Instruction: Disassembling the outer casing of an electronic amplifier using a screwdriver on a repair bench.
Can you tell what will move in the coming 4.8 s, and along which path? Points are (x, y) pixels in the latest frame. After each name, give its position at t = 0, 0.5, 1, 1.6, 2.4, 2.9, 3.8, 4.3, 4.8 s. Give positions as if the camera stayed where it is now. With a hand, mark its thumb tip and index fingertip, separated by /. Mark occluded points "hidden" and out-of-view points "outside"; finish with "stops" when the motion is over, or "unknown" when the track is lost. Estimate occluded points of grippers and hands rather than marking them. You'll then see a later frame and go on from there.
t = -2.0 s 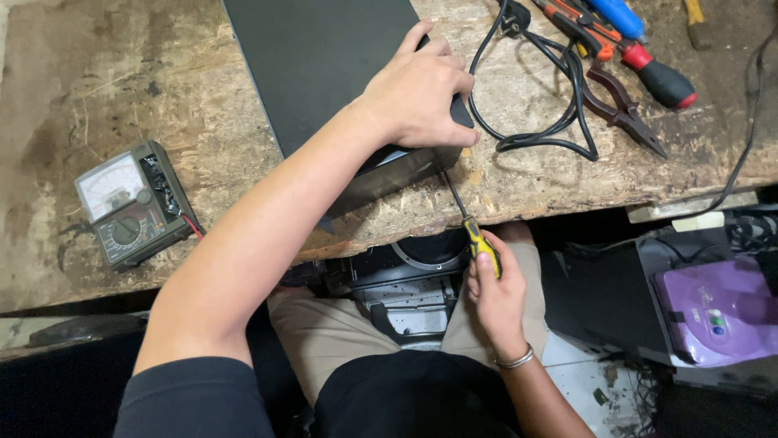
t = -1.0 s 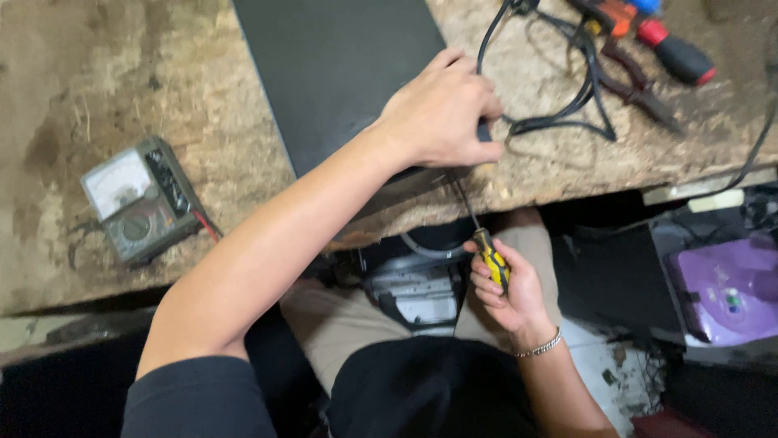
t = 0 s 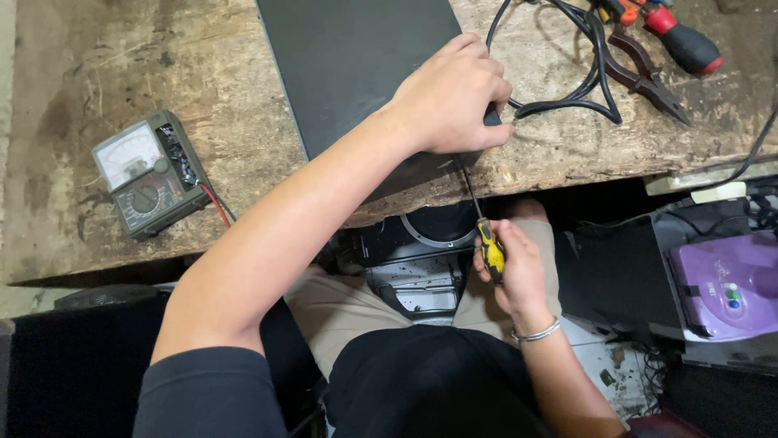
black metal amplifier: (365, 67) (396, 66) stops
yellow and black screwdriver: (485, 229) (486, 228) (489, 233) (487, 228) (495, 230) (495, 227) (523, 229) (523, 232) (514, 231)
left hand: (514, 131)/(490, 113) (481, 222)/(471, 217) (482, 197)/(493, 199) (478, 202)/(491, 202) (483, 207)/(487, 206) (474, 177)/(481, 167) (480, 185)/(481, 173) (469, 183)/(468, 177) (471, 180)/(466, 180)
right hand: (502, 222)/(490, 228) (495, 233)/(491, 215) (523, 246)/(489, 248) (493, 256)/(498, 238) (531, 256)/(512, 242) (525, 245)/(513, 225) (517, 248)/(524, 218) (523, 250)/(529, 225) (514, 246)/(519, 221)

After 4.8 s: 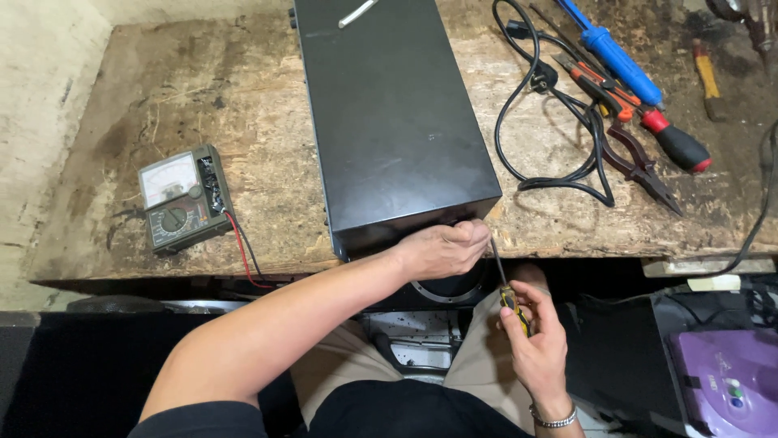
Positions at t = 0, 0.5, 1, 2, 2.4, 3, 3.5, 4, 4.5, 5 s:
black metal amplifier: (391, 103) (391, 103) (391, 103) (351, 83) (353, 99) (389, 105) (370, 67) (368, 55) (354, 63) (341, 92)
yellow and black screwdriver: (507, 294) (510, 291) (538, 298) (479, 257) (490, 5) outside (560, 92) (542, 90) (455, 182) (441, 220)
black power cable: (553, 128) (553, 128) (553, 128) (553, 128) (553, 128) (553, 128) (553, 128) (559, 117) (561, 144) (561, 144)
left hand: (470, 242)/(465, 240) (471, 247)/(472, 241) (483, 257)/(478, 264) (236, 178)/(245, 152) (270, 220)/(212, 223) (331, 186)/(254, 168) (190, 79)/(184, 86) (270, 76)/(185, 98) (247, 23)/(196, 41) (295, 87)/(222, 70)
right hand: (506, 308)/(513, 286) (510, 308)/(520, 284) (521, 297)/(537, 272) (455, 262)/(462, 248) (465, 8)/(467, 13) (538, 13)/(548, 8) (537, 93)/(543, 88) (520, 124)/(517, 75) (437, 204)/(448, 146) (428, 228)/(426, 198)

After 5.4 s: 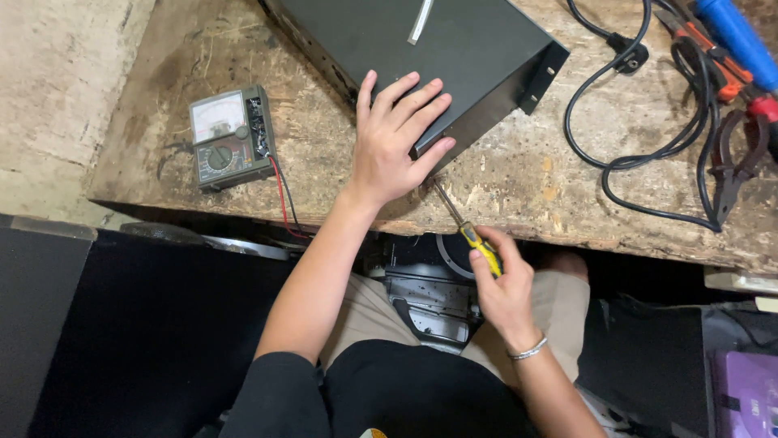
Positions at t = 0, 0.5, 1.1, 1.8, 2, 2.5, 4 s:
black metal amplifier: (413, 49) (417, 54) (417, 49) (406, 72) (403, 78) (407, 93) (398, 78)
yellow and black screwdriver: (469, 234) (462, 235) (463, 233) (432, 248) (429, 250) (418, 247) (430, 251)
left hand: (453, 136)/(449, 100) (452, 133)/(449, 101) (452, 131)/(449, 101) (422, 151)/(419, 129) (384, 159)/(417, 132) (374, 157)/(413, 136) (339, 105)/(393, 104)
right hand: (476, 252)/(478, 230) (468, 251)/(469, 232) (470, 250)/(470, 231) (443, 257)/(440, 244) (444, 252)/(430, 259) (433, 266)/(428, 245) (444, 259)/(433, 249)

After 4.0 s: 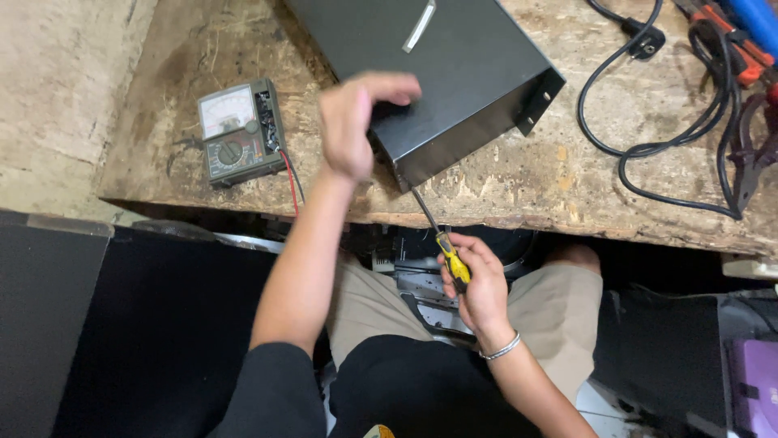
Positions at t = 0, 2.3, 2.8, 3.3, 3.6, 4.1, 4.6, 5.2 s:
black metal amplifier: (419, 63) hidden hidden hidden (440, 89) (440, 89) (434, 81) (438, 93)
right hand: (459, 251)/(448, 241) (433, 246)/(444, 234) (441, 244)/(418, 241) (459, 254)/(437, 232) (434, 256)/(440, 230) (438, 254)/(442, 235) (441, 242)/(432, 239) (444, 246)/(417, 242)

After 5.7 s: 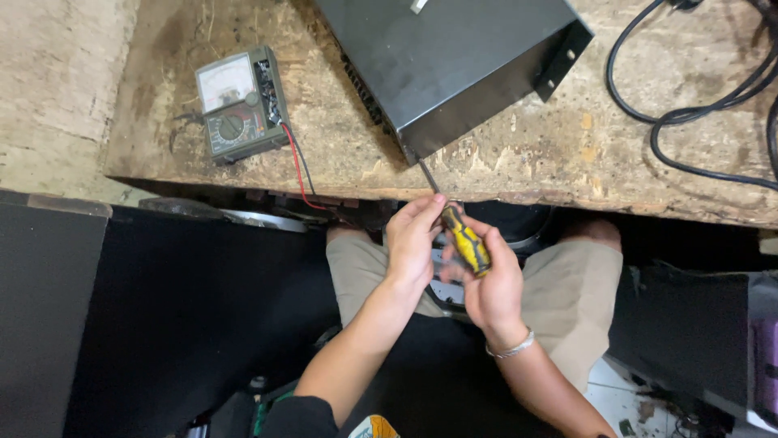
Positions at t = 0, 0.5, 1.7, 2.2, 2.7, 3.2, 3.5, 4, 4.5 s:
black metal amplifier: (447, 49) (447, 49) (447, 49) (447, 49) (452, 42) (456, 47) (456, 46) (463, 48) (464, 50)
left hand: (442, 199)/(443, 198) (446, 201)/(452, 201) (451, 217)/(453, 213) (407, 154)/(407, 167) (387, 80)/(432, 52) (381, 85)/(429, 57) stops
right hand: (482, 229)/(453, 220) (445, 238)/(456, 222) (454, 239)/(462, 216) (473, 222)/(442, 227) (450, 223)/(458, 205) (463, 224)/(442, 229) (455, 224)/(463, 206) (453, 232)/(457, 210) (466, 233)/(473, 208)

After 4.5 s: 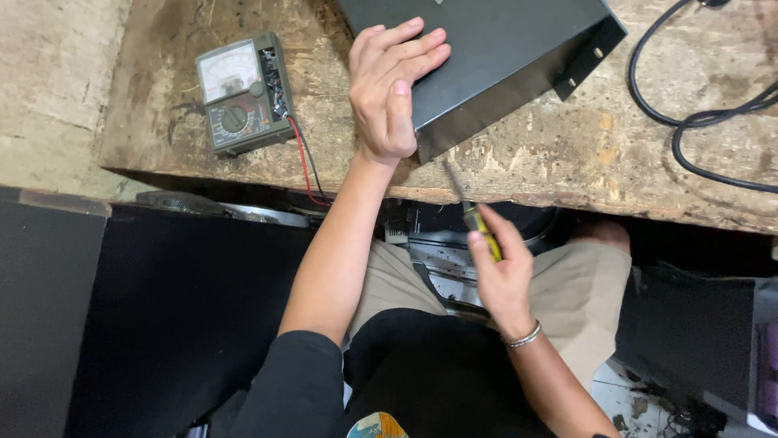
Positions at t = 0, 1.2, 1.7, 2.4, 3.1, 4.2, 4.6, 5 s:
black metal amplifier: (480, 43) (474, 39) (471, 40) (476, 47) (476, 45) outside outside outside
yellow and black screwdriver: (473, 218) (464, 223) (455, 220) (460, 217) (463, 219) (662, 72) (594, 96) (594, 96)
left hand: (398, 84)/(448, 55) (396, 83)/(446, 54) (396, 82)/(447, 54) (390, 89)/(443, 60) (390, 91)/(442, 61) (406, 79)/(455, 55) (415, 73)/(454, 56) (413, 70)/(454, 54)
right hand: (477, 233)/(484, 207) (483, 226)/(468, 225) (453, 223)/(459, 210) (457, 226)/(464, 204) (459, 229)/(466, 214) (649, 68)/(693, 21) outside outside

